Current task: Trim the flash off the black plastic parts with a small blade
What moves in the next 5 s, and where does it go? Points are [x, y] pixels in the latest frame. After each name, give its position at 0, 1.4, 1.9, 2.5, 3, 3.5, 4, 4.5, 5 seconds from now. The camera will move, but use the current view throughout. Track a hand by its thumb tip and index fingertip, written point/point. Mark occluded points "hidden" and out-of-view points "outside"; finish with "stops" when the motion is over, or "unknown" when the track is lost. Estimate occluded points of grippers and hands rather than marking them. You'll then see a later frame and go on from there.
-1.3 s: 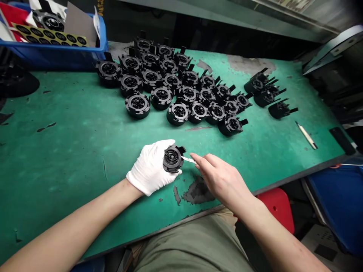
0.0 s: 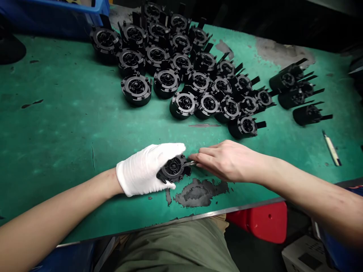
small metal trimming blade: [192, 163] [198, 144] [196, 157] [195, 169] [193, 172] stops
left hand: [173, 183]/[186, 147] [180, 189]/[181, 146] [178, 188]/[175, 138] [177, 182]/[177, 153] [177, 187]/[170, 166] [178, 187]/[180, 155] [177, 186]/[180, 148] stops
right hand: [201, 163]/[194, 160] [206, 149]/[199, 141] [200, 166]/[194, 154] [202, 177]/[196, 163] [198, 180]/[195, 164] [208, 180]/[195, 167] [210, 184]/[198, 167] [208, 183]/[197, 167] [215, 182]/[197, 166]

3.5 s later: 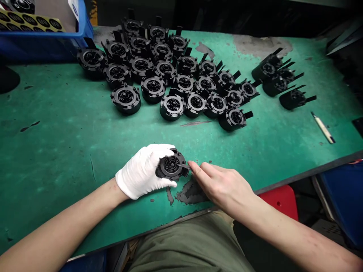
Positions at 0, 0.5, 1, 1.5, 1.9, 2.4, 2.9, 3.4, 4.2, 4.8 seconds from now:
round black plastic part: [172, 165] [172, 165] [172, 165] [172, 165] [172, 165] [169, 162] [165, 160] [165, 161] [169, 158] [167, 156]
small metal trimming blade: [188, 167] [190, 168] [189, 167] [189, 168] [188, 168] [203, 156] [181, 163] [180, 160] [181, 152] [182, 155]
left hand: [177, 186]/[174, 155] [176, 185]/[173, 148] [177, 185]/[174, 149] [177, 185]/[175, 149] [177, 185]/[175, 150] [175, 175]/[170, 148] [176, 179]/[163, 149] [174, 174]/[167, 148] [174, 167]/[172, 154] [171, 170]/[164, 138]
right hand: [205, 175]/[191, 164] [208, 179]/[194, 164] [205, 178]/[193, 164] [212, 175]/[193, 163] [210, 172]/[193, 163] [205, 162]/[197, 154] [190, 168]/[184, 159] [194, 161]/[186, 160] [196, 155]/[187, 153] [191, 159]/[184, 150]

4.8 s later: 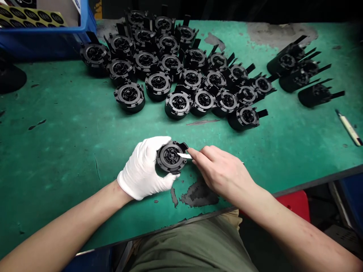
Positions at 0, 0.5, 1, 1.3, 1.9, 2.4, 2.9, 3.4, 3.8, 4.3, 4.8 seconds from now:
small metal trimming blade: [188, 156] [186, 153] [185, 153] [194, 158] [197, 152] [189, 160] [188, 159] [193, 153] [201, 156] [189, 159] [188, 158]
left hand: [176, 171]/[169, 138] [177, 166]/[171, 138] [176, 164]/[171, 138] [171, 165]/[169, 133] [164, 169]/[177, 137] [179, 177]/[181, 139] [179, 177]/[182, 141] [182, 179]/[174, 140] [180, 175]/[171, 139] [184, 178]/[173, 155] [181, 174]/[174, 152]
right hand: [198, 160]/[190, 151] [202, 155]/[190, 151] [200, 158]/[190, 153] [202, 165]/[194, 153] [204, 159]/[197, 154] [200, 161]/[191, 158] [199, 156]/[192, 157] [201, 158]/[191, 148] [204, 168]/[197, 147] [194, 168]/[191, 156] [205, 166]/[192, 155]

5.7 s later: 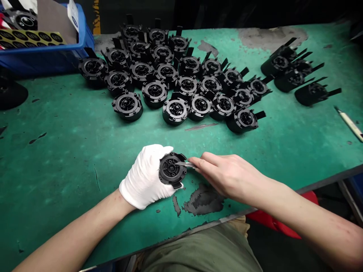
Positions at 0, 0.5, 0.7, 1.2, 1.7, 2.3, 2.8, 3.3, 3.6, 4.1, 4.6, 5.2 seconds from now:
small metal trimming blade: [188, 165] [194, 182] [192, 180] [194, 162] [191, 160] [190, 159] [193, 172] [189, 172] [188, 168] [193, 170] [192, 165] [190, 164]
left hand: [180, 180]/[174, 148] [180, 179]/[174, 159] [180, 178]/[173, 162] [183, 185]/[169, 145] [182, 182]/[174, 149] [181, 182]/[176, 149] [181, 185]/[174, 147] [181, 183]/[176, 149] [181, 183]/[176, 150] [179, 182]/[177, 149] [179, 184]/[180, 159] [177, 182]/[179, 162]
right hand: [205, 168]/[194, 160] [200, 177]/[185, 164] [203, 176]/[188, 166] [202, 168]/[195, 157] [212, 164]/[197, 156] [203, 160]/[194, 155] [203, 178]/[194, 165] [206, 178]/[192, 168] [207, 173]/[194, 165] [206, 174]/[194, 162] [201, 169]/[193, 160] [207, 162]/[194, 160]

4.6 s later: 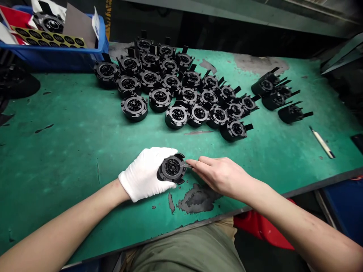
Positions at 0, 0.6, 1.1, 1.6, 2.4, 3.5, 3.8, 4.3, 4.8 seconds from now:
left hand: [176, 183]/[178, 159] [174, 181]/[177, 161] [174, 180]/[177, 162] [174, 180]/[178, 158] [174, 179]/[179, 158] [177, 181]/[172, 146] [176, 179]/[172, 147] [175, 178]/[174, 148] [174, 177]/[173, 151]
right hand: [197, 170]/[189, 161] [201, 164]/[190, 162] [198, 159]/[187, 159] [200, 161]/[190, 159] [197, 163]/[188, 162] [190, 174]/[188, 160] [192, 175]/[186, 161] [192, 170]/[188, 163] [197, 169]/[188, 163]

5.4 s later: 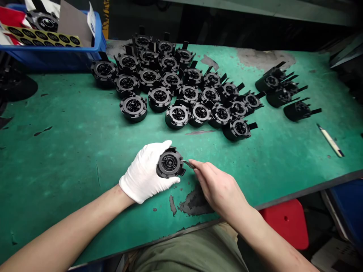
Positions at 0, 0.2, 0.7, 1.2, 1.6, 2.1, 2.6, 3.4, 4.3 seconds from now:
small metal trimming blade: [191, 165] [188, 164] [187, 167] [198, 163] [195, 163] [186, 167] stops
left hand: [176, 176]/[172, 143] [175, 176]/[173, 144] [175, 177]/[173, 145] [176, 176]/[172, 143] [173, 174]/[169, 144] [177, 176]/[167, 143] [176, 176]/[168, 144] [178, 182]/[166, 140] [180, 184]/[167, 142]
right hand: [197, 173]/[191, 163] [194, 172]/[189, 160] [197, 174]/[190, 167] [200, 171]/[192, 160] [197, 172]/[192, 158] [191, 173]/[185, 165] stops

